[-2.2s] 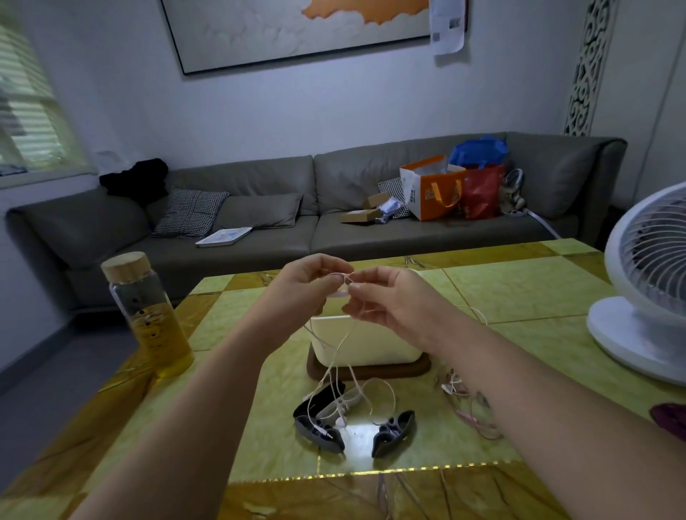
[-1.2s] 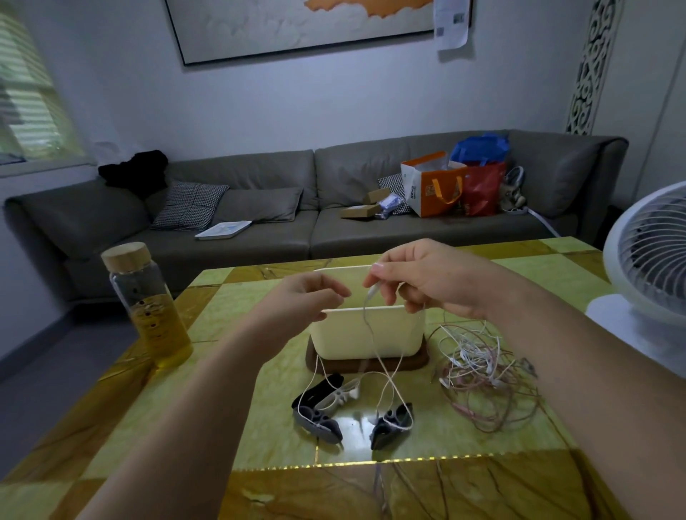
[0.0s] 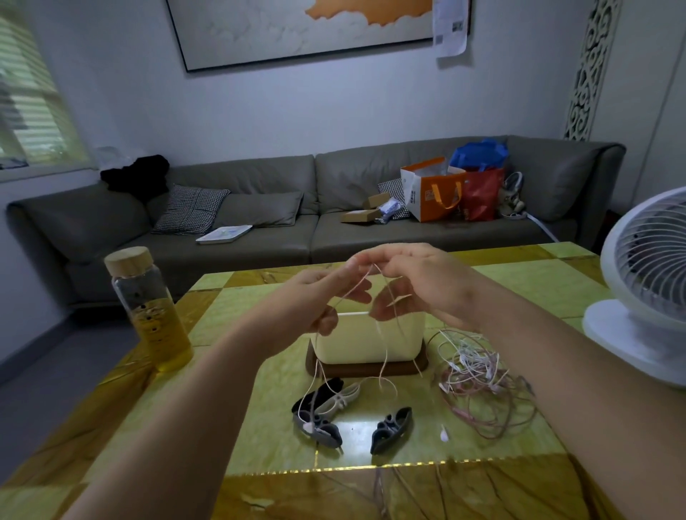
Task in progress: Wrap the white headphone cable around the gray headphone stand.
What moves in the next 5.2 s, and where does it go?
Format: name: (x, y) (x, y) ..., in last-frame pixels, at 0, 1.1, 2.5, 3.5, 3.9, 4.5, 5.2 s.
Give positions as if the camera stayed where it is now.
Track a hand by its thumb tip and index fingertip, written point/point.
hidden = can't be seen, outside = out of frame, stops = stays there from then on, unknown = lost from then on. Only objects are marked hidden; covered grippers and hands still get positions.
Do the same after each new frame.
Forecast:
white wired earphones: (370, 311) (334, 304) (317, 387) (343, 399) (364, 391) (367, 397) (372, 415)
white cable winder: (339, 401) (339, 401) (349, 357) (313, 361) (357, 380) (377, 404) (378, 408)
left hand: (360, 262)/(375, 286) (290, 323)/(299, 335) (295, 340)/(309, 327) (314, 349)/(339, 369) (350, 375)/(360, 386) (381, 401)/(391, 392) (381, 410)/(390, 404)
right hand: (378, 265)/(348, 262) (411, 266)/(404, 245) (349, 344)/(348, 345) (348, 354)/(348, 367) (359, 374)/(363, 378) (364, 373)/(367, 378) (372, 348)/(373, 355)

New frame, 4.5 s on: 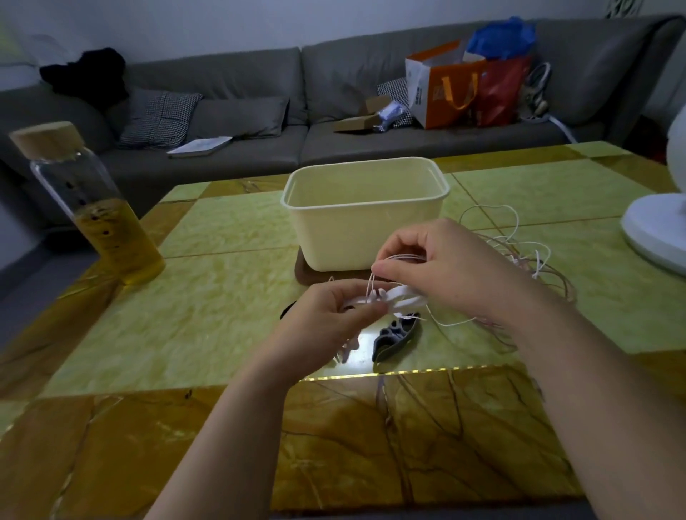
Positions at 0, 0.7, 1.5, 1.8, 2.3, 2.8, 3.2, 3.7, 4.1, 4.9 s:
white wired earphones: (372, 295) (377, 316) (338, 293) (344, 290) (348, 290) (346, 290) (352, 282) (348, 284) (348, 292) (372, 366)
white cable winder: (386, 301) (386, 308) (328, 267) (334, 269) (335, 271) (336, 264) (339, 260) (336, 260) (340, 272) (372, 342)
left hand: (390, 300)/(403, 289) (390, 311)/(401, 303) (333, 261)/(340, 287) (340, 265)/(351, 280) (346, 268)/(354, 300) (347, 262)/(355, 287) (346, 258)/(363, 268) (341, 259)/(355, 263) (350, 264)/(357, 272) (391, 353)/(389, 358)
right hand: (369, 265)/(373, 272) (379, 233)/(380, 243) (340, 283)/(337, 287) (344, 280)/(340, 282) (344, 297)/(353, 290) (346, 277)/(331, 281) (350, 284)/(345, 271) (352, 271)/(350, 268) (350, 284)/(348, 284) (342, 286)/(333, 304)

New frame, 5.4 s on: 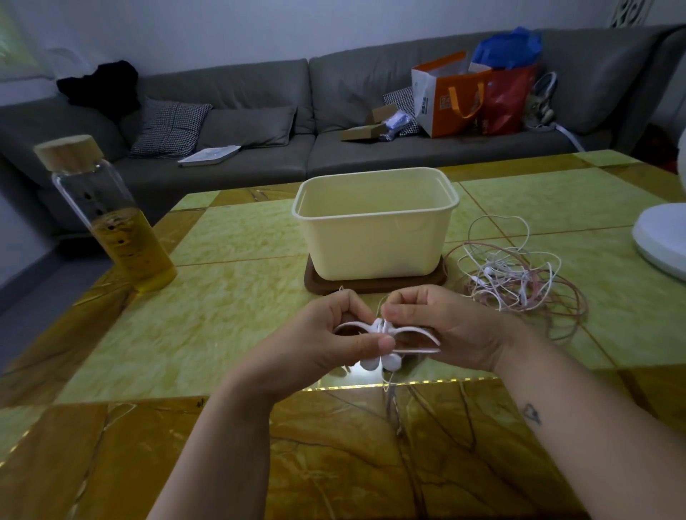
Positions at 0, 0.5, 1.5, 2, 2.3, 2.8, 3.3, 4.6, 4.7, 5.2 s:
white wired earphones: (383, 356) (358, 318) (372, 295) (375, 291) (350, 280) (400, 312) (430, 324) (412, 307) (412, 305) (422, 318)
white cable winder: (386, 335) (352, 298) (357, 287) (355, 283) (332, 280) (383, 304) (410, 310) (396, 299) (395, 298) (407, 305)
left hand: (405, 349)/(376, 333) (361, 299)/(369, 299) (367, 279)/(368, 285) (357, 288)/(367, 282) (341, 277)/(347, 276) (400, 303)/(387, 300) (416, 325)/(426, 312) (403, 305)/(405, 292) (398, 303)/(406, 289) (404, 315)/(411, 297)
right hand: (377, 316)/(384, 330) (364, 299)/(356, 309) (367, 292)/(371, 281) (386, 283)/(378, 280) (354, 325)/(340, 332) (401, 272)/(394, 275) (408, 283)/(406, 288) (410, 259)/(414, 260) (413, 253)/(416, 255) (418, 261)/(417, 265)

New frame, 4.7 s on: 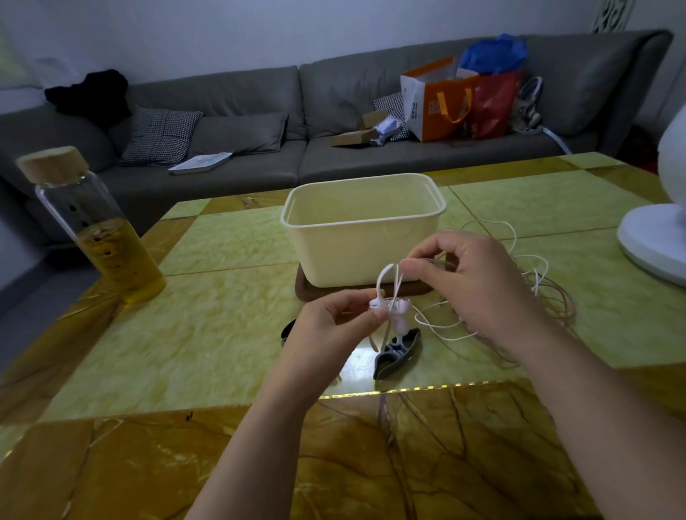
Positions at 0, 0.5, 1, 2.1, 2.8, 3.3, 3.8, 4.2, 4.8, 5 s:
white wired earphones: (399, 313) (409, 325) (351, 277) (406, 303) (345, 274) (380, 305) (421, 319) (374, 278) (351, 282) (395, 309)
white cable winder: (383, 306) (394, 313) (338, 283) (386, 294) (333, 284) (369, 295) (405, 311) (359, 281) (338, 283) (381, 302)
left hand: (386, 311)/(393, 296) (391, 323)/(398, 305) (340, 287)/(351, 273) (385, 308)/(392, 288) (332, 284)/(344, 275) (376, 299)/(369, 292) (402, 318)/(406, 302) (360, 289)/(374, 271) (345, 282)/(347, 280) (384, 306)/(385, 295)
right hand: (398, 261)/(402, 262) (404, 268)/(404, 273) (359, 306)/(350, 320) (378, 294)/(378, 308) (361, 318)/(391, 339) (375, 282)/(391, 307) (413, 249)/(424, 266) (367, 277)/(370, 312) (365, 293)/(360, 306) (389, 273)/(395, 297)

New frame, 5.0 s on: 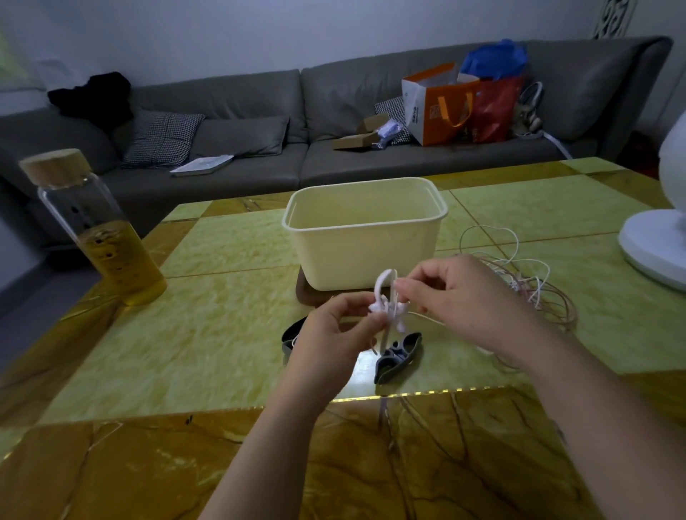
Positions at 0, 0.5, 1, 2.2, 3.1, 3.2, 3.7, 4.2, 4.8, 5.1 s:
white wired earphones: (397, 313) (418, 344) (345, 275) (402, 330) (424, 334) (422, 332) (396, 298) (337, 283) (388, 335) (393, 340)
white cable winder: (383, 307) (405, 329) (334, 282) (390, 325) (409, 327) (407, 327) (380, 294) (326, 289) (386, 320) (387, 325)
left hand: (385, 311)/(386, 299) (396, 335)/(407, 321) (337, 282)/(352, 270) (396, 324)/(398, 315) (404, 331)/(424, 322) (400, 328)/(422, 322) (385, 299)/(393, 284) (329, 285)/(344, 275) (377, 327)/(386, 312) (379, 331)/(390, 317)
right hand: (391, 278)/(396, 301) (404, 268)/(418, 288) (360, 297)/(359, 330) (383, 289)/(392, 288) (428, 263)/(434, 276) (428, 264)/(431, 275) (394, 293)/(388, 298) (355, 324)/(347, 333) (405, 298)/(409, 299) (402, 279)/(402, 274)

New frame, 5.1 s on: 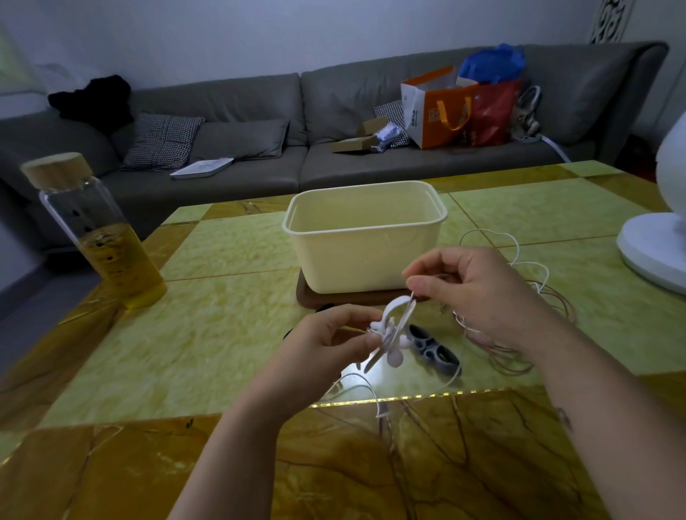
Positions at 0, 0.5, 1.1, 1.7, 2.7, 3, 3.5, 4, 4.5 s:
white wired earphones: (394, 343) (351, 275) (388, 318) (391, 307) (401, 326) (404, 315) (331, 275) (373, 304) (419, 333)
white cable winder: (388, 328) (341, 279) (384, 308) (376, 300) (392, 316) (388, 307) (321, 281) (370, 299) (406, 323)
left hand: (380, 334)/(391, 320) (341, 284)/(362, 268) (378, 318)/(380, 302) (377, 307)/(382, 291) (387, 323)/(395, 306) (383, 315)/(395, 297) (324, 281)/(332, 270) (372, 305)/(369, 294) (400, 329)/(411, 312)
right hand: (403, 282)/(403, 277) (361, 297)/(363, 319) (397, 282)/(394, 285) (377, 294)/(369, 312) (403, 276)/(408, 281) (381, 287)/(381, 306) (351, 329)/(349, 343) (368, 305)/(369, 319) (431, 280)/(423, 293)

